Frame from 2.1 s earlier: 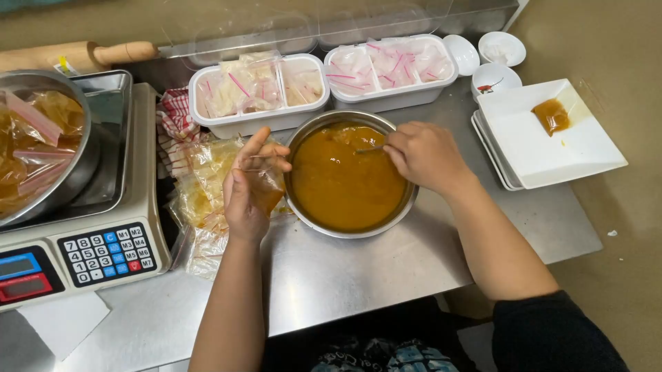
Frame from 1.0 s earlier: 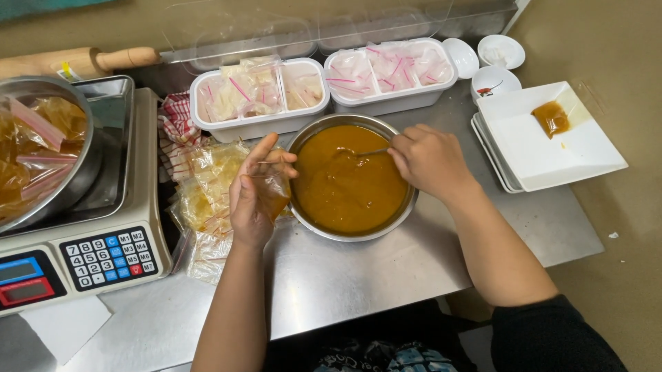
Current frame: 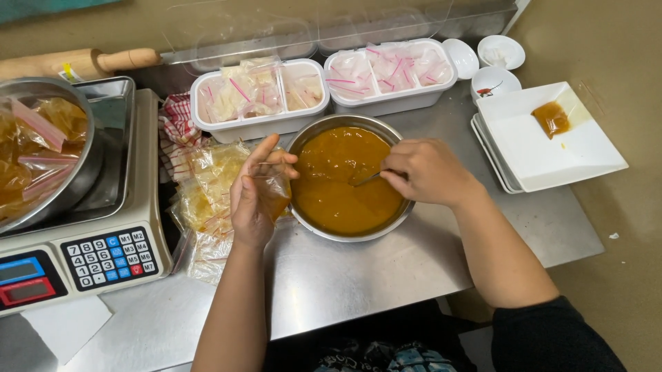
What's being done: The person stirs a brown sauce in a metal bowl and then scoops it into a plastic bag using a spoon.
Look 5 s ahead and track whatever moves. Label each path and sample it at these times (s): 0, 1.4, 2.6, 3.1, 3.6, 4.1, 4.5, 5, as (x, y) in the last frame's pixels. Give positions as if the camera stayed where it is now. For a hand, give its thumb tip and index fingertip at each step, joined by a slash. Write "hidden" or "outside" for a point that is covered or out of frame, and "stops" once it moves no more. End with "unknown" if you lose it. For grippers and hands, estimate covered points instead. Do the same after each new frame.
metal spoon: (370, 179) (401, 156) (387, 136) (394, 136) (403, 135) (417, 142) (426, 153) (432, 166)
small clear zip bag with sauce: (272, 191) (272, 191) (273, 192) (276, 192) (278, 193) (285, 195) (288, 196) (297, 194)
left hand: (241, 174)/(270, 136) (243, 174)/(271, 136) (246, 175)/(274, 137) (247, 175)/(275, 136) (250, 176)/(276, 138) (256, 177)/(285, 140) (261, 178)/(290, 140) (273, 175)/(303, 138)
right hand: (384, 170)/(388, 172) (416, 151)/(421, 147) (400, 137)/(409, 137) (421, 135)/(430, 138) (431, 134)/(441, 139) (447, 143)/(457, 149) (459, 154)/(467, 159) (469, 169)/(474, 173)

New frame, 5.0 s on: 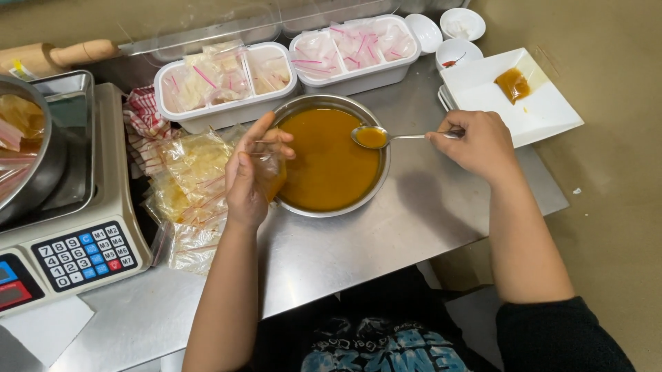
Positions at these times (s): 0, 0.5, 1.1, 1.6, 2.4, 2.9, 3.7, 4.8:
metal spoon: (401, 136) (402, 147) (392, 169) (381, 164) (361, 110) (357, 111) (327, 117) (273, 87)
small clear zip bag with sauce: (268, 170) (274, 156) (269, 134) (275, 137) (291, 148) (294, 153) (291, 159) (282, 130)
left hand: (240, 151)/(269, 115) (248, 135)/(273, 101) (249, 111)/(264, 79) (267, 121)/(273, 85) (287, 140)/(298, 106) (290, 142)/(304, 107) (275, 129)/(303, 102) (259, 114)/(288, 51)
right hand: (435, 136)/(441, 139) (436, 147)/(444, 150) (424, 167)/(427, 169) (415, 159)/(418, 161) (393, 100)/(408, 104) (385, 99)/(400, 102) (347, 98)/(370, 89) (302, 10)/(359, 73)

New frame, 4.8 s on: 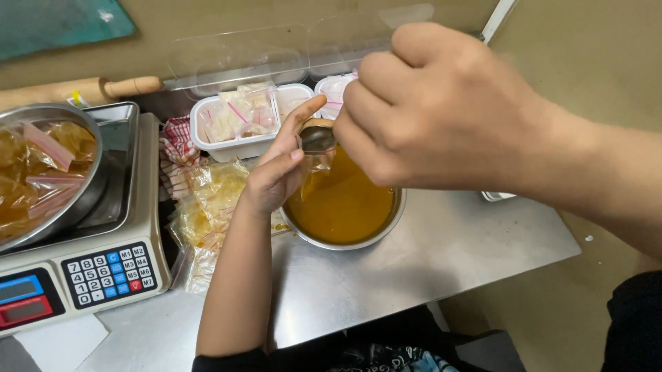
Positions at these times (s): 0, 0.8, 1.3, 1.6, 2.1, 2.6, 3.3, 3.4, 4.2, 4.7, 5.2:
metal spoon: (325, 137) (323, 87) (316, 81) (315, 82) (323, 80) (379, 30) (377, 204) (372, 208) (341, 175) (381, 153) (362, 167)
small clear zip bag with sauce: (316, 167) (304, 148) (300, 141) (302, 144) (302, 146) (300, 145) (279, 143) (273, 142) (269, 144) (238, 138) (232, 138)
left hand: (299, 154)/(324, 99) (269, 123)/(318, 83) (261, 107)/(306, 73) (267, 107)/(311, 80) (273, 111)/(312, 81) (271, 108)/(305, 77) (251, 117)/(258, 63) (246, 113)/(252, 63) (245, 117)/(253, 66) (210, 113)/(204, 59) (198, 114)/(192, 59)
right hand: (356, 80)/(398, 130) (376, 13)/(420, 71) (353, 37)/(409, 82) (355, 36)/(412, 83) (371, 26)/(425, 76) (438, 6)/(488, 10) (400, 201)/(420, 199) (390, 206)/(408, 202) (357, 170)/(359, 169) (396, 148)/(404, 151) (373, 165)/(380, 165)

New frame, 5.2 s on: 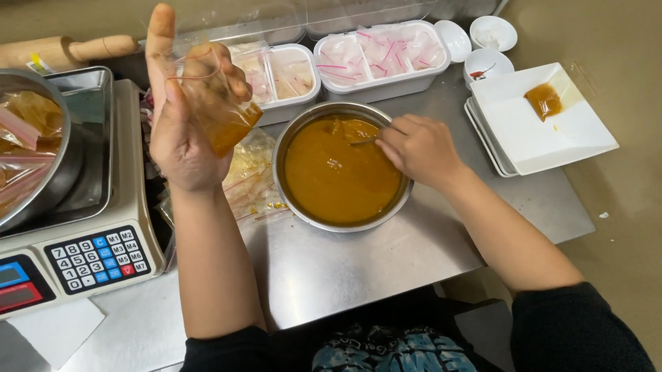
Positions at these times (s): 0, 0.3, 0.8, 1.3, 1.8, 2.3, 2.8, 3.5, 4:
metal spoon: (367, 142) (375, 170) (360, 180) (344, 131) (399, 127) (384, 182) (345, 131) (362, 126) (362, 126)
small clear zip bag with sauce: (218, 112) (219, 112) (221, 114) (219, 114) (224, 112) (223, 114) (223, 113) (242, 108) (245, 109)
left hand: (173, 84)/(162, 10) (174, 85)/(164, 11) (174, 83)/(167, 9) (177, 85)/(172, 15) (182, 83)/(175, 14) (182, 85)/(176, 13) (181, 89)/(178, 14) (209, 79)/(203, 15) (213, 82)/(207, 17)
right hand: (379, 139)/(387, 140) (388, 164)/(396, 163) (378, 170)/(385, 167) (360, 123)/(366, 118) (415, 116)/(432, 127) (398, 175)/(405, 170) (361, 123)/(368, 118) (379, 118)/(389, 115) (379, 120)/(390, 116)

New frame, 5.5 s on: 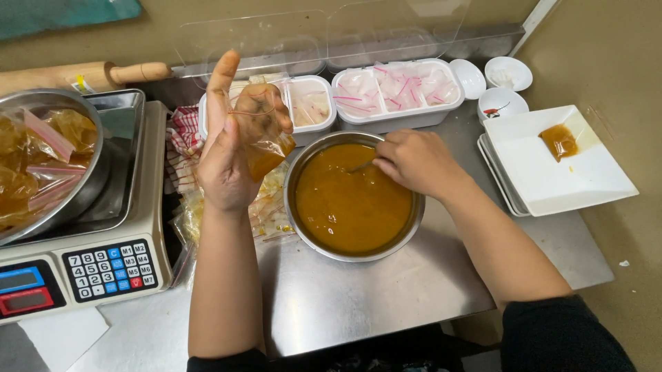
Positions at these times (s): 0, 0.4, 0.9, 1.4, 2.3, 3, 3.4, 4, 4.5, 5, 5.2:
metal spoon: (364, 166) (395, 153) (386, 195) (364, 164) (389, 147) (410, 157) (424, 169) (434, 180) (434, 183) (435, 190) (435, 193)
small clear zip bag with sauce: (262, 145) (265, 145) (264, 144) (263, 145) (264, 145) (278, 164) (309, 198) (317, 204) stops
left hand: (234, 122)/(235, 58) (236, 121)/(237, 57) (235, 121)/(235, 58) (234, 122)/(235, 58) (235, 121)/(237, 59) (259, 139)/(255, 80) (294, 176)/(291, 129) (301, 184)/(297, 145) (302, 187)/(300, 147) (307, 192)/(300, 150) (310, 192)/(300, 150)
right hand: (378, 162)/(388, 158) (412, 148)/(424, 148) (399, 189)/(410, 187) (380, 159)/(385, 155) (406, 142)/(416, 144) (435, 152)/(451, 156) (460, 168)/(464, 168) (472, 180)/(476, 179) (473, 183)/(478, 182) (473, 189)/(478, 188) (473, 192)/(477, 191)

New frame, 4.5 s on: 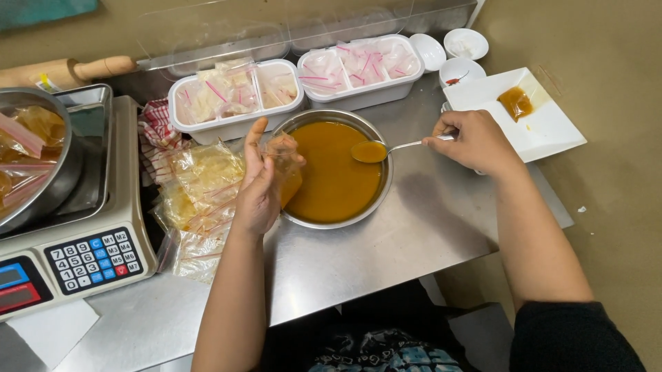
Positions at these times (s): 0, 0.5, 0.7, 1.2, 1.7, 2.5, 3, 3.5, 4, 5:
metal spoon: (398, 147) (400, 154) (400, 157) (397, 158) (380, 134) (347, 123) (334, 127) (299, 145) (288, 149) (364, 123)
small clear zip bag with sauce: (284, 176) (284, 175) (286, 175) (291, 174) (291, 188) (298, 191) (298, 191) (290, 189) (285, 189) (246, 175)
left hand: (268, 156)/(265, 120) (273, 158)/(265, 123) (276, 159)/(266, 123) (282, 162)/(276, 126) (279, 165)/(305, 140) (286, 171)/(315, 151) (287, 171)/(317, 156) (270, 168)/(309, 144) (260, 171)/(299, 140) (216, 156)/(239, 123)
right hand: (432, 142)/(438, 141) (433, 148)/(439, 147) (434, 151)/(438, 150) (431, 149)/(434, 149) (410, 120)/(420, 121) (377, 101)/(389, 94) (351, 108)/(364, 94) (334, 99)/(374, 134) (321, 121)/(350, 139) (394, 106)/(405, 101)

